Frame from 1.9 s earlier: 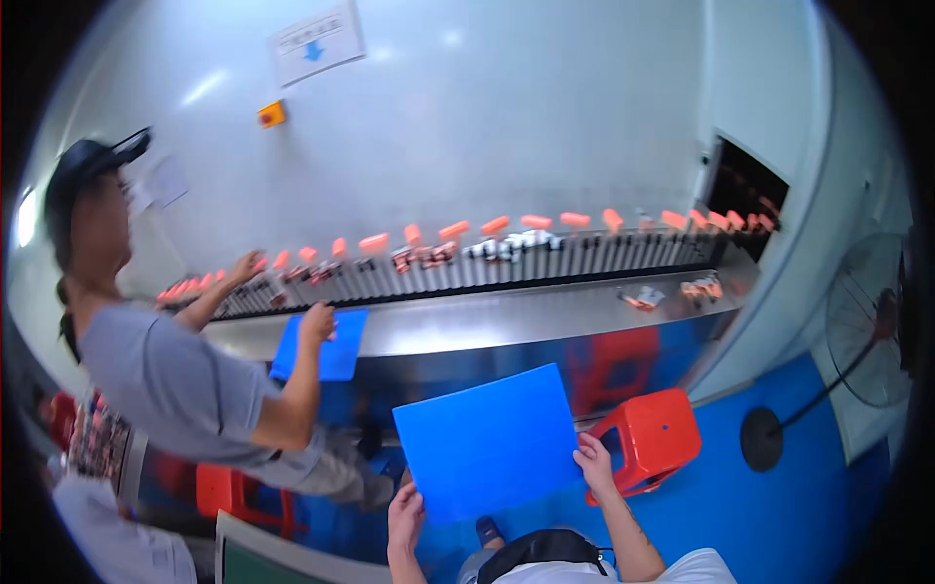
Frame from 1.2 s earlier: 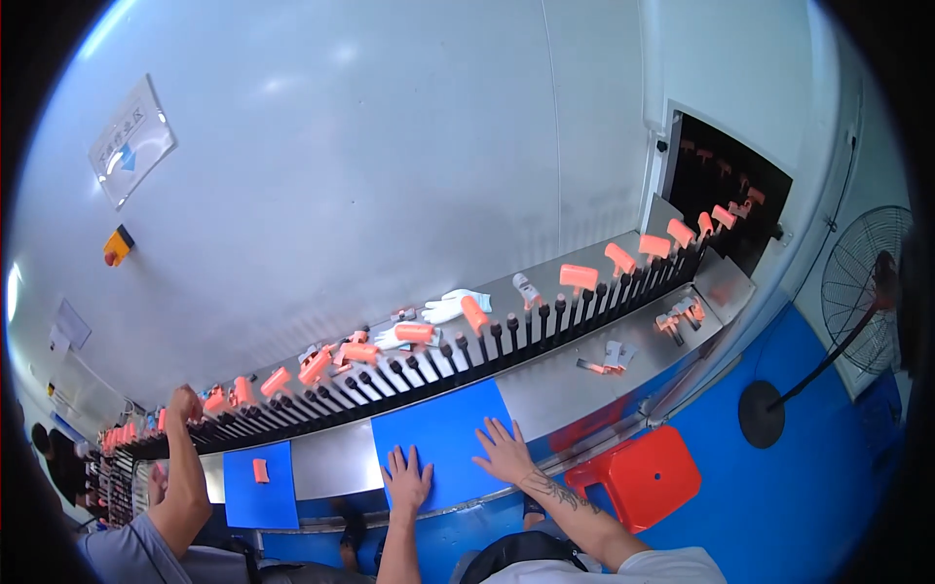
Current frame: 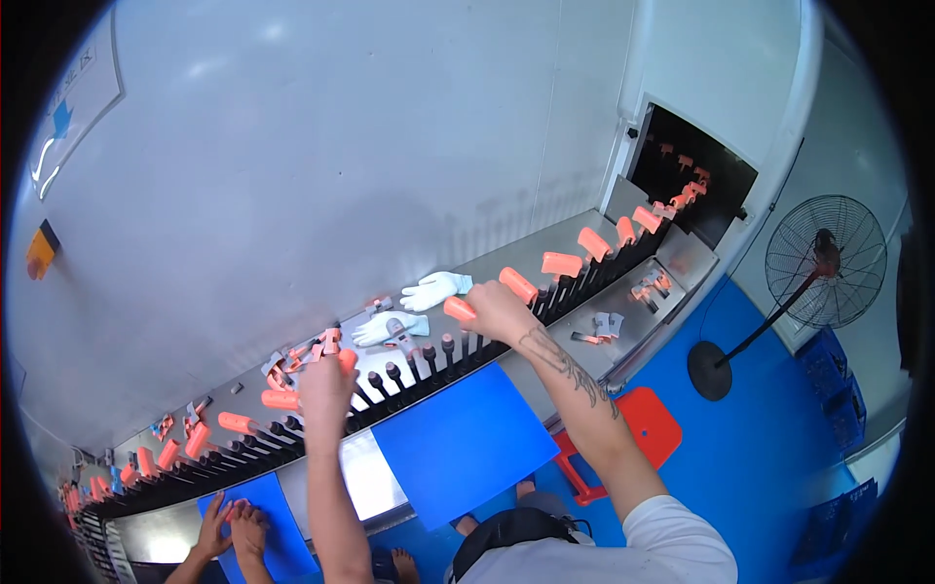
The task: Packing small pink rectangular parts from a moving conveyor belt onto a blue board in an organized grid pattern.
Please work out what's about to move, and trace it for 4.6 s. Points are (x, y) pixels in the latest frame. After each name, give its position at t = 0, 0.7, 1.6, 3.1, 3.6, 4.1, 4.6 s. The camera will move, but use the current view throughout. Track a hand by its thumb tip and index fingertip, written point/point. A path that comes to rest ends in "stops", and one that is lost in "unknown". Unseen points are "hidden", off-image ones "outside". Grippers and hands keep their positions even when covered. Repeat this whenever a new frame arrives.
pink plastic part: (460, 310) (508, 378) stops
pink plastic part: (345, 361) (494, 388) stops
pink plastic part: (646, 219) (646, 219) (646, 219) (524, 407) (480, 406) (480, 392) (480, 392)
pink plastic part: (625, 231) (625, 231) (625, 231) (506, 426) (462, 406) (467, 399) (467, 399)
pink plastic part: hidden hidden (658, 219) (658, 219) (658, 219) (658, 219) (607, 263)
pink plastic part: hidden hidden (662, 206) (662, 206) (662, 206) (662, 206) (465, 307)
left hand: (349, 373)/(334, 375) (488, 406)/(486, 385) (475, 438)/(448, 421) (491, 441)/(498, 427) (462, 426)/(447, 414) (466, 422)/(450, 409) (474, 323)/(464, 317)
right hand: (463, 325)/(473, 310) (511, 390)/(511, 374) (523, 406)/(520, 393) (520, 423)/(524, 410) (485, 435)/(481, 420) (520, 395)/(517, 380) (524, 291)/(532, 283)

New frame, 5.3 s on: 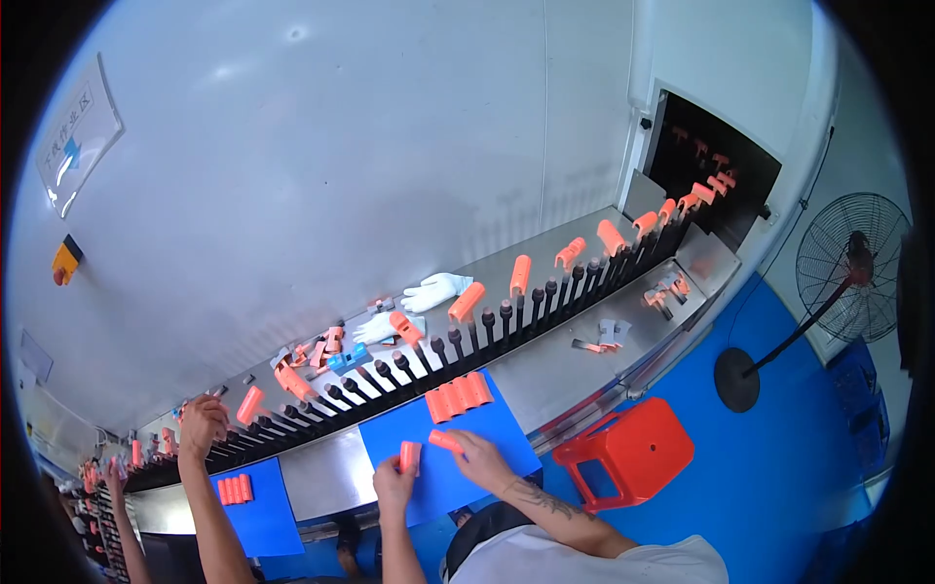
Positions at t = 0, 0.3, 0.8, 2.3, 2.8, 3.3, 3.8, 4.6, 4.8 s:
pink plastic part: (446, 441) (431, 450) (446, 403) (436, 408) stops
pink plastic part: (409, 457) (416, 453) (426, 411) stops
pink plastic part: (612, 237) (612, 237) (612, 237) (414, 445) (407, 419) stops
pink plastic part: (520, 274) (520, 274) (520, 274) (390, 457) (390, 427) stops
pink plastic part: hidden hidden hidden (467, 306) (467, 306) (467, 306) (460, 310) (513, 425) (509, 409)
pink plastic part: hidden hidden hidden (405, 334) (405, 334) (405, 334) (411, 332) (496, 434) (494, 416)
left hand: (415, 459)/(401, 455) (422, 466)/(399, 453) (421, 434)/(414, 416) (386, 466)/(387, 450) (395, 446)/(385, 433) (422, 436)/(413, 423) (412, 340)/(395, 342) (499, 451)/(490, 432) (502, 435)/(491, 417)
right hand: (453, 449)/(449, 430) (442, 468)/(432, 452) (452, 428)/(448, 412) (422, 465)/(417, 447) (409, 444)/(399, 427) (515, 380)/(515, 368) (464, 311)/(466, 308) (513, 436)/(521, 421) (510, 420)/(517, 406)

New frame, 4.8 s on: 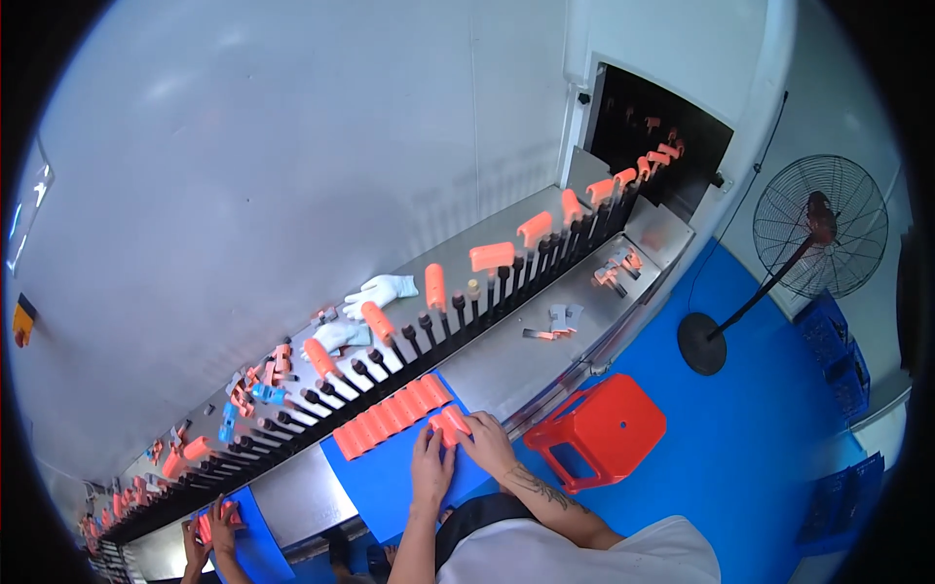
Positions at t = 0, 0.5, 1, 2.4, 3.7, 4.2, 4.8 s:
pink plastic part: (492, 257) (492, 257) (356, 354) (425, 441) stops
pink plastic part: (435, 286) (435, 286) (309, 397) (412, 451) stops
pink plastic part: hidden (602, 197) (602, 197) (602, 197) (398, 478) (389, 489) (394, 456)
pink plastic part: hidden (569, 215) (569, 215) (569, 215) (349, 502) (372, 498) (381, 465)
left hand: (454, 450)/(440, 432) (377, 366)/(359, 353) (313, 386)/(309, 385) (417, 469)/(401, 452) (359, 509)/(354, 494) (388, 512)/(365, 495) (389, 487)/(370, 469)
right hand: (459, 433)/(464, 418) (432, 323)/(434, 318) (373, 349)/(380, 345) (434, 463)/(427, 449) (408, 481)/(400, 464) (415, 519)/(397, 496) (411, 484)/(405, 471)

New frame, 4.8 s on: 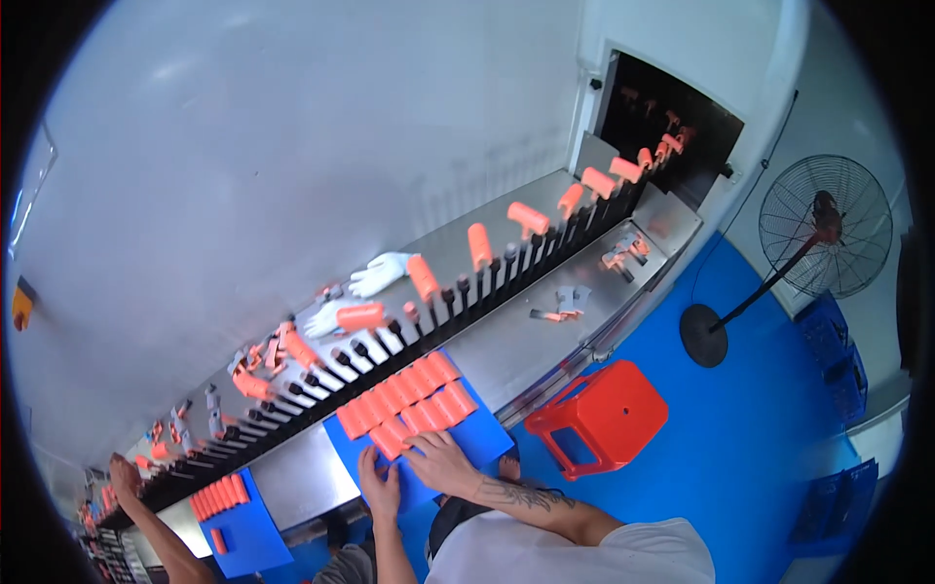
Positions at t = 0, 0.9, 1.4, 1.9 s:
pink plastic part: (422, 276) (346, 347) (353, 483) (359, 463)
pink plastic part: (361, 315) (284, 389) (343, 498) (348, 470)
left hand: (392, 465)/(374, 446) (296, 373)/(293, 376) (351, 498)/(353, 483) (363, 476)/(345, 461)
right hand: (415, 462)/(409, 449) (363, 328)/(368, 320) (383, 492)/(368, 478) (381, 478)/(373, 465)

